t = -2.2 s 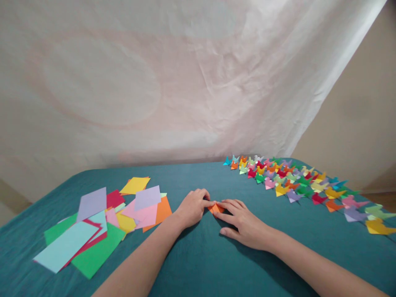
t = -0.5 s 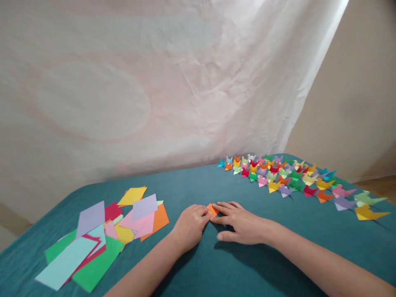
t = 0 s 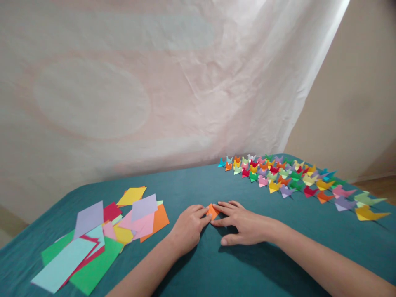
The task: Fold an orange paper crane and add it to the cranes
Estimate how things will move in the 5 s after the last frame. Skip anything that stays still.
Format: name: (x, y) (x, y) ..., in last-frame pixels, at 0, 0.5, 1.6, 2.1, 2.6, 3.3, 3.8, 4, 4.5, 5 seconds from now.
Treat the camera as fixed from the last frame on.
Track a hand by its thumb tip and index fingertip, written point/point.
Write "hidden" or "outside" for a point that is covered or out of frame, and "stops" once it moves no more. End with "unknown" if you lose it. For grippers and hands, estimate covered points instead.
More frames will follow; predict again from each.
left hand: (205, 225)/(215, 219) (199, 227)/(214, 221) (204, 225)/(215, 220) (204, 225)/(215, 221) (203, 225)/(215, 220) (203, 222)/(213, 213) (209, 223)/(212, 206) (209, 223)/(211, 202) (213, 227)/(214, 203) (207, 216)/(209, 203)
right hand: (225, 248)/(212, 225) (222, 243)/(212, 226) (221, 224)/(216, 220) (222, 223)/(216, 219) (222, 222)/(215, 219) (224, 217)/(216, 208) (220, 218)/(214, 203) (218, 218)/(213, 204) (218, 218)/(214, 203) (216, 218)/(215, 218)

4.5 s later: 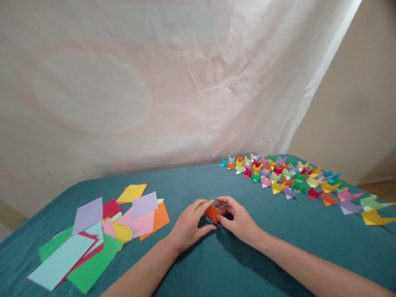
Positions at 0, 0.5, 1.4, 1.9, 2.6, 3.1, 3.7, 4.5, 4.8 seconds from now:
left hand: (215, 227)/(216, 203) (209, 216)/(211, 203) (210, 218)/(215, 215) (206, 220)/(216, 209) (208, 222)/(216, 209) (209, 222)/(216, 209) (209, 222)/(216, 210) (212, 223)/(214, 208) (212, 218)/(213, 206)
right hand: (220, 218)/(216, 203) (219, 218)/(218, 218) (217, 218)/(216, 218) (228, 214)/(222, 213) (226, 217)/(222, 216) (227, 218)/(222, 217) (226, 217)/(221, 217) (222, 219)/(217, 220) (221, 220)/(212, 215)

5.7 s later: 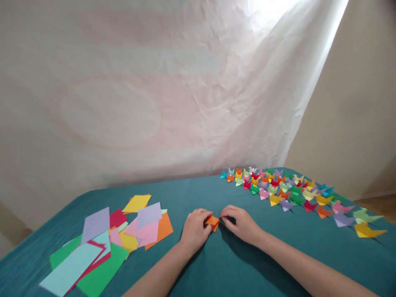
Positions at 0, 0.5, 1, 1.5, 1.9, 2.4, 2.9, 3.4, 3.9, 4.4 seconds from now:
left hand: (209, 225)/(215, 216) (212, 223)/(215, 215) (213, 222)/(215, 215) (211, 224)/(214, 210) (213, 219)/(215, 214) (212, 219)/(217, 216) (213, 218)/(219, 217) (214, 218)/(220, 218) (215, 224)/(218, 217) (214, 226)/(217, 217)
right hand: (225, 220)/(220, 222) (220, 217)/(215, 218) stops

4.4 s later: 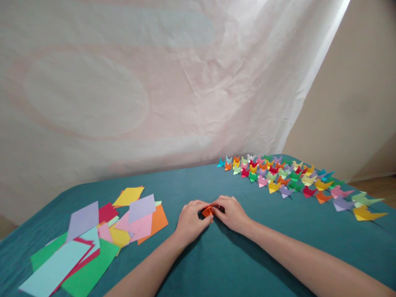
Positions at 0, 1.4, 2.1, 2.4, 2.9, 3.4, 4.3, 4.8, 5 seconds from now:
right hand: (213, 208)/(211, 209) (215, 209)/(216, 211) (219, 210)/(214, 213) (220, 211)/(213, 213) (217, 214)/(215, 216) (221, 213)/(210, 217) (218, 221)/(214, 224) (220, 222)/(214, 229) (220, 214)/(211, 222)

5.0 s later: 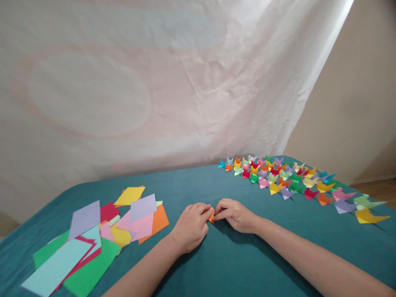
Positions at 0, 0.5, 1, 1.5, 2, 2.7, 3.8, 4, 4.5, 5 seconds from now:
left hand: (205, 222)/(215, 213) (205, 223)/(214, 212) (205, 224)/(214, 214) (203, 221)/(215, 212) (206, 218)/(215, 210) (206, 215)/(210, 207) (208, 212)/(214, 207) (207, 212)/(214, 207) (208, 213)/(214, 208) (212, 212)/(215, 209)
right hand: (221, 214)/(211, 222) (220, 208)/(213, 211) (216, 223)/(216, 224) (224, 210)/(214, 214) (217, 216)/(210, 215) (217, 215)/(210, 213) (215, 209)/(209, 211) (215, 209)/(209, 211) (215, 209)/(210, 212) (217, 211)/(218, 207)

